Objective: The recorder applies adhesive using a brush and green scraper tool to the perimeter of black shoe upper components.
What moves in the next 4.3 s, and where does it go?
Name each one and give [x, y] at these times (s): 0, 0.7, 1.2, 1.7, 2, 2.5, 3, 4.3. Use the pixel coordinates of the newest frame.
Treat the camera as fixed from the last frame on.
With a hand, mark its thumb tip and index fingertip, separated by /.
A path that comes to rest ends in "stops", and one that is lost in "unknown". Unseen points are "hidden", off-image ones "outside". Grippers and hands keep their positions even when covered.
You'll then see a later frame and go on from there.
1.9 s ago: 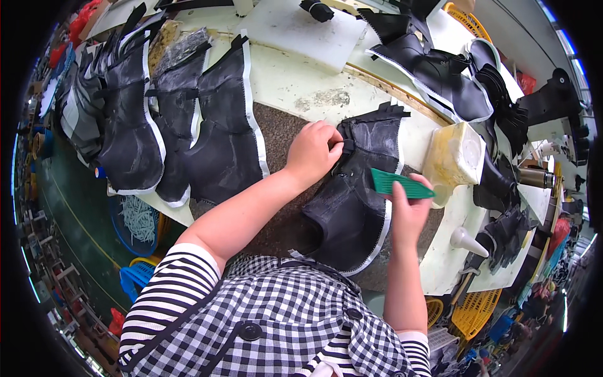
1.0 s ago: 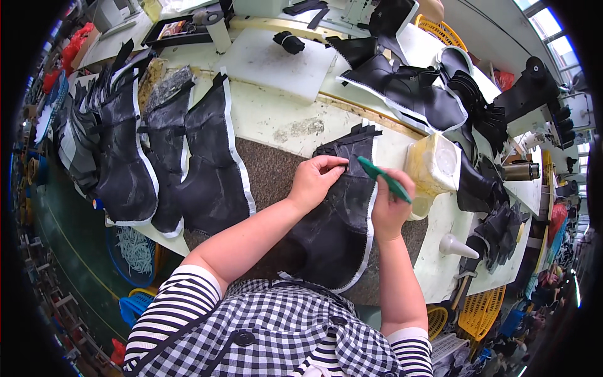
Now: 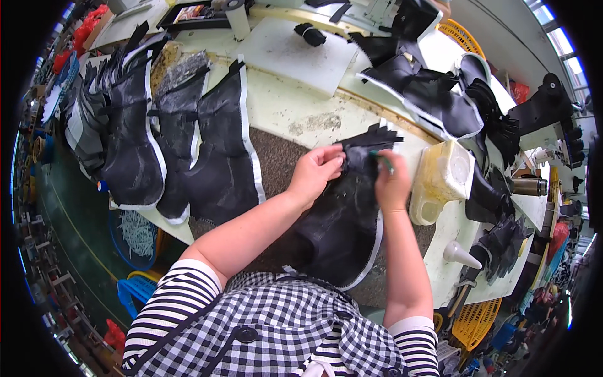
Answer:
green glue brush: [383, 160] [344, 229] [365, 240] [371, 243] [410, 228] [449, 236] [431, 258] [422, 247]
black shoe upper with white trim: [347, 207] [349, 212] [345, 219] [356, 212] [347, 215] [351, 220] [349, 221] [145, 142]
left hand: [338, 160]/[340, 151] [267, 215]/[287, 228] [278, 216]/[290, 235] [356, 225]/[359, 180] [329, 195]/[310, 163] [315, 265]/[309, 255] [342, 252]/[340, 240] [124, 171]/[116, 156]
right hand: [385, 163]/[384, 154] [324, 243]/[336, 240] [352, 232]/[353, 235] [360, 235]/[359, 240] [416, 216]/[402, 211] [462, 235]/[457, 216] [447, 257]/[440, 241] [438, 244]/[431, 233]

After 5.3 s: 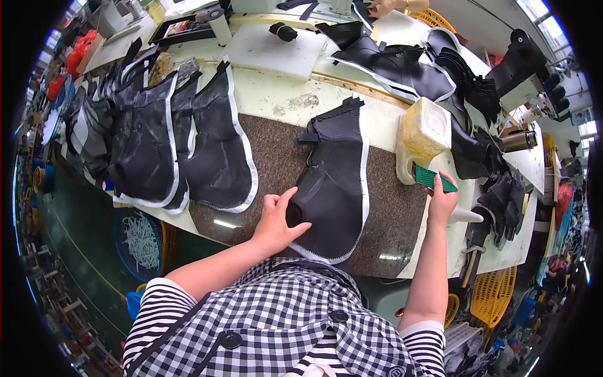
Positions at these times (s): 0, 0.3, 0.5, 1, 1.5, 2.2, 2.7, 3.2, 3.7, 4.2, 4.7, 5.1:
green glue brush: [432, 179] [435, 173] [432, 176] [385, 169] [345, 158] [361, 190] [359, 169] [365, 164] [362, 165] [416, 182] [424, 174] [365, 184]
black shoe upper with white trim: [332, 184] [329, 190] [329, 210] [328, 217] [332, 214] [329, 216] [329, 212] [330, 213] [327, 212] [328, 202] [330, 186] [331, 183]
left hand: [306, 226]/[293, 188] [297, 232]/[278, 205] [305, 262]/[279, 234] [310, 193]/[311, 176] [318, 190]/[315, 161] [314, 196]/[314, 159] [315, 195]/[317, 158] [314, 195]/[317, 159] [311, 195]/[316, 159] [307, 178]/[306, 146] [322, 244]/[332, 216] [322, 224]/[338, 210]
right hand: [441, 175]/[443, 172] [443, 171]/[444, 167] [437, 175]/[438, 170] [392, 163]/[394, 156] [349, 151]/[350, 145] [364, 188]/[361, 184] [366, 164]/[368, 158] [369, 159]/[370, 155] [369, 158]/[370, 155] [421, 174]/[424, 169] [431, 166]/[433, 161] [367, 180]/[364, 177]

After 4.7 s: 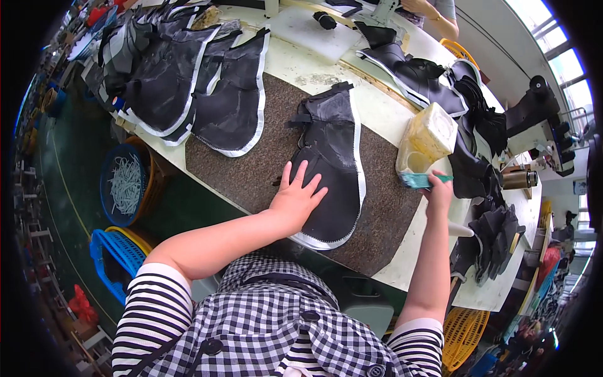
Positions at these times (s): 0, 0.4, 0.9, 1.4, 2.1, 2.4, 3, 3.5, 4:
green glue brush: [423, 179] [365, 167] [338, 232] [320, 221] [335, 243] [330, 247] [434, 186] [397, 183] [349, 170]
left hand: [306, 217]/[324, 191] [312, 196]/[331, 189] [301, 199]/[328, 187] [295, 192]/[324, 185] [294, 193]/[323, 184] [296, 192]/[324, 184] [293, 181]/[319, 170] [279, 191]/[276, 174] [275, 182]/[276, 176]
right hand: [432, 172]/[434, 169] [367, 164]/[365, 160] [343, 231]/[346, 226] [322, 222]/[313, 218] [338, 247]/[336, 242] [334, 250]/[330, 249] [437, 182]/[441, 179] [404, 176]/[401, 172] [340, 164]/[353, 162]

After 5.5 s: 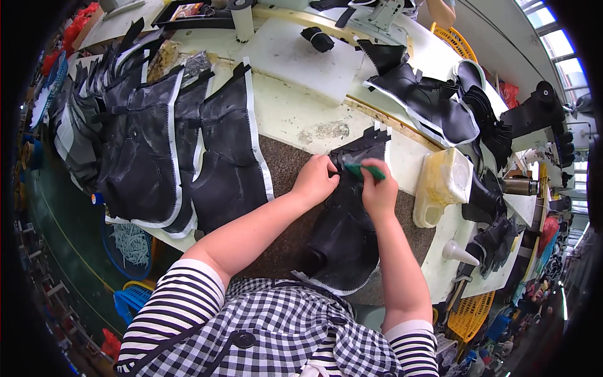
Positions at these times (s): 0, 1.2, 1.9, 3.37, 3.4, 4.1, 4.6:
green glue brush: [364, 170] [369, 214] [436, 227] [339, 236] [339, 236] [350, 226] [357, 210]
left hand: [336, 177]/[332, 173] [334, 176]/[331, 172] [362, 176]/[361, 167] [315, 244]/[307, 232] [315, 244]/[306, 231] [312, 246]/[300, 232] [315, 247]/[305, 232]
right hand: [365, 169]/[366, 163] [373, 211]/[376, 205] [438, 222]/[446, 217] [338, 235]/[339, 228] [337, 236]/[338, 229] [349, 231]/[349, 226] [358, 214]/[358, 211]

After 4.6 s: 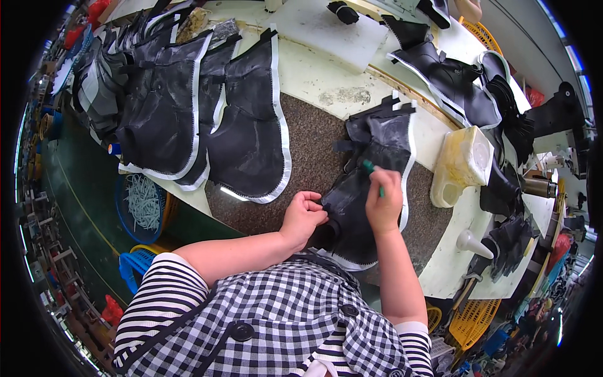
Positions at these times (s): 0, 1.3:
green glue brush: [373, 174] [467, 202]
black shoe upper with white trim: [363, 184] [316, 74]
left hand: [327, 212]/[319, 196] [250, 33]/outside
right hand: [373, 179]/[374, 175] [478, 212]/[481, 201]

